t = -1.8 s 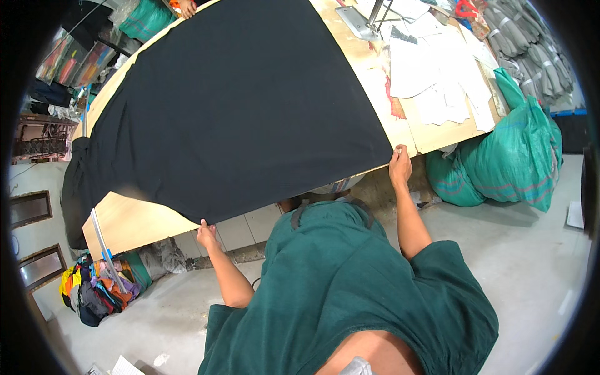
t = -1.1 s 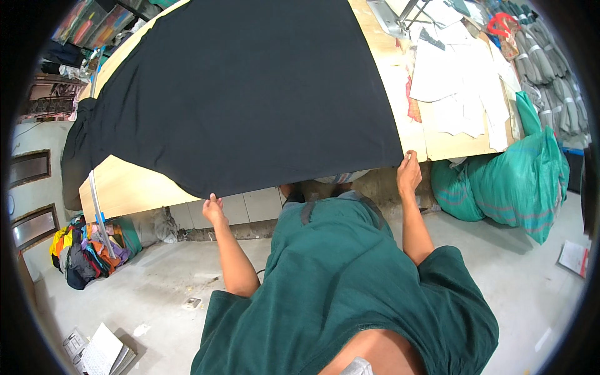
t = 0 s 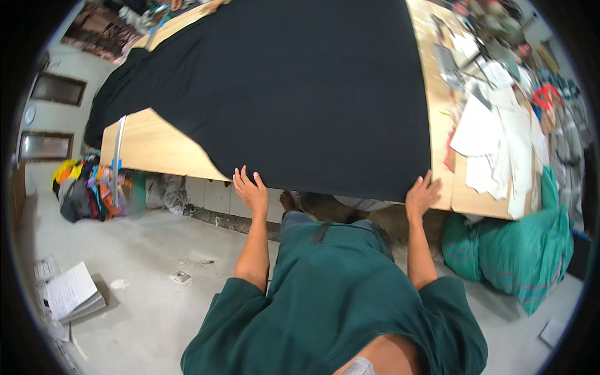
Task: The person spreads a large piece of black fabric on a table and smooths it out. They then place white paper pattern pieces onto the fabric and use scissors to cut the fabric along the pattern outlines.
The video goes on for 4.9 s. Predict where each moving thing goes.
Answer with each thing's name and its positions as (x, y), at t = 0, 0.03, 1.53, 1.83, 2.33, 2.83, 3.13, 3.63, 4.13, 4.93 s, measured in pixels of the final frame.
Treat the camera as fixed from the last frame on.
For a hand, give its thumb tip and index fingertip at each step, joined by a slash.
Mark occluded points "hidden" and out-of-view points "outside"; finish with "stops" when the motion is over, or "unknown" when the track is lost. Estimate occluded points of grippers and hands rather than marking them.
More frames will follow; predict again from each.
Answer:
large black fabric: (281, 84) (275, 84) (172, 77) (179, 85) (170, 99) (151, 100) (161, 89) (154, 89) (153, 95) (147, 99)
left hand: (257, 174)/(243, 167) (249, 172)/(235, 167) (125, 110)/(135, 104) (136, 144)/(143, 148) (151, 151)/(153, 156) (122, 145)/(130, 146) (124, 134)/(129, 139) (122, 124)/(126, 128) (116, 152)/(119, 153) (113, 155)/(118, 157)
right hand: (418, 179)/(428, 170) (414, 177)/(425, 168) (256, 176)/(250, 152) (261, 177)/(256, 153) (256, 178)/(261, 163) (205, 173)/(217, 168) (191, 162)/(200, 165) (189, 164)/(190, 166) (185, 164)/(186, 168) (173, 162)/(170, 168)

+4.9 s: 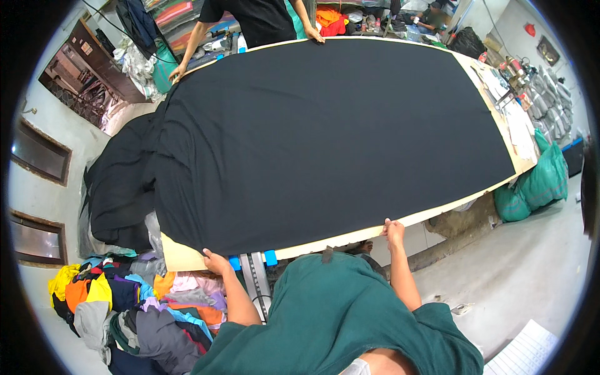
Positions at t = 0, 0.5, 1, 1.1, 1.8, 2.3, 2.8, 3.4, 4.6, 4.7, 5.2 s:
large black fabric: (305, 141) (303, 139) (514, 113) stops
notebook with sketches: hidden hidden hidden hidden (510, 100) (510, 100) (510, 100) (501, 92) stops
left hand: (203, 249)/(210, 251) (205, 255)/(203, 258) (314, 205)/(311, 191) (347, 206)/(346, 191) (455, 203)/(451, 195) (498, 150)/(497, 152) (500, 126)/(495, 122) (500, 125)/(495, 122) unknown
right hand: (387, 217)/(386, 225) (386, 219)/(385, 226) (387, 228)/(387, 235) (394, 232)/(393, 238) (469, 260)/(467, 258) (500, 233)/(497, 232) (534, 169)/(532, 166) (497, 91)/(497, 87) (501, 84)/(499, 85) stops

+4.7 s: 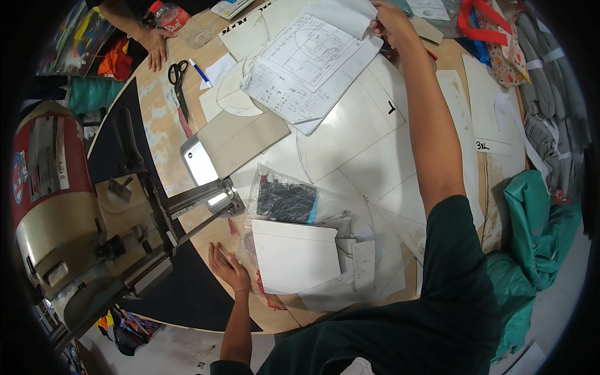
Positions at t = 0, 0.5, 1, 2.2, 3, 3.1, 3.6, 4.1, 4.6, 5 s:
notebook with sketches: (307, 70) (307, 69) (296, 72) stops
right hand: (374, 7)/(364, 8) (388, 3)/outside (336, 39)/(324, 25) (339, 47)/(326, 30) (349, 78)/(340, 63) (354, 86)/(346, 69) (366, 112)/(363, 96) stops

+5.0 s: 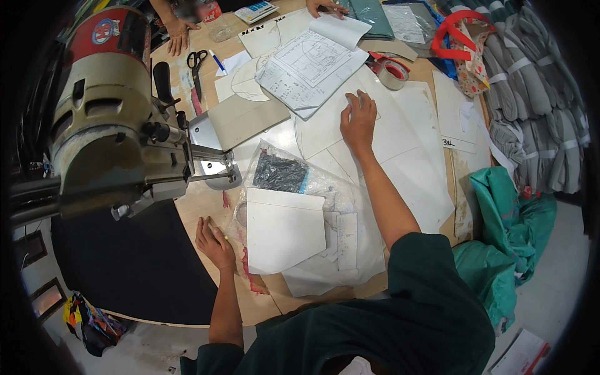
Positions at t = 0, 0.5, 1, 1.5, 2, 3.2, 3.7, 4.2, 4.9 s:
right hand: (350, 107)/(350, 95) (358, 82)/(362, 69) (349, 54)/(356, 41) (341, 66)/(334, 54) (345, 131)/(340, 118) (292, 306)/(287, 302) (286, 284)/(288, 280) (286, 287)/(288, 283) (237, 302)/(239, 296)

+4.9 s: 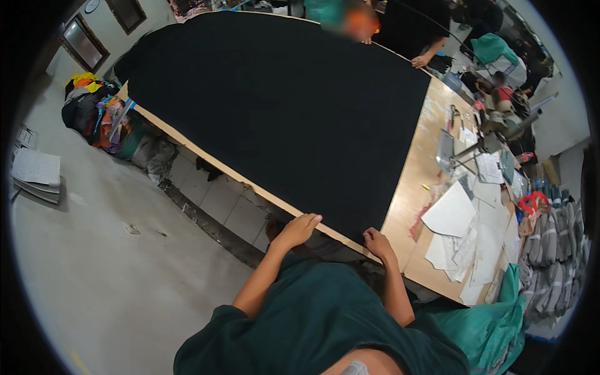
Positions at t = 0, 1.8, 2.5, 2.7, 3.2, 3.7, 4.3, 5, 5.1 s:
long brown bar with taped ends: hidden hidden hidden hidden (293, 274) (281, 313) (366, 252) (422, 170) (421, 168)
left hand: (318, 218)/(317, 219) (307, 206)/(317, 195) (311, 207)/(321, 196) (314, 208)/(323, 197) (301, 190)/(311, 184) (250, 156)/(257, 158) (266, 164)/(267, 167) (229, 183)/(230, 182) (229, 181)/(230, 181)
right hand: (365, 236)/(365, 235) (323, 256)/(324, 260) (323, 240)/(324, 244) (326, 238)/(328, 242) (318, 263)/(317, 268) (291, 314)/(292, 316) (335, 267)/(360, 275) (409, 190)/(425, 188) (409, 188)/(425, 186)

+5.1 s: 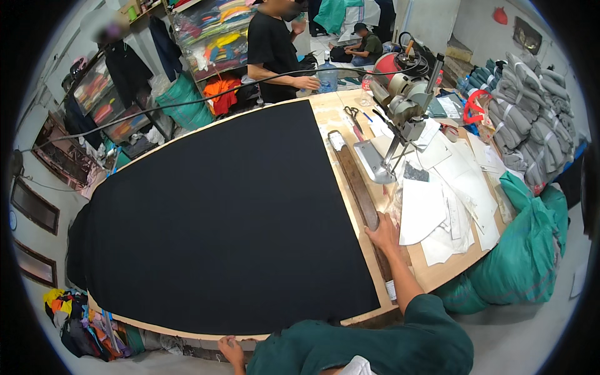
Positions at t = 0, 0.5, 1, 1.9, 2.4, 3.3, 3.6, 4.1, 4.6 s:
left hand: (232, 339)/(233, 338) (249, 300)/(249, 297) (284, 283)/(285, 279) (282, 296)/(287, 293) (292, 329)/(298, 328) (274, 339)/(281, 337) (317, 336)/(321, 333) (410, 329)/(411, 323) (421, 294)/(422, 290)
right hand: (368, 229)/(381, 213) (393, 257)/(387, 254) (415, 209)/(420, 203) unknown

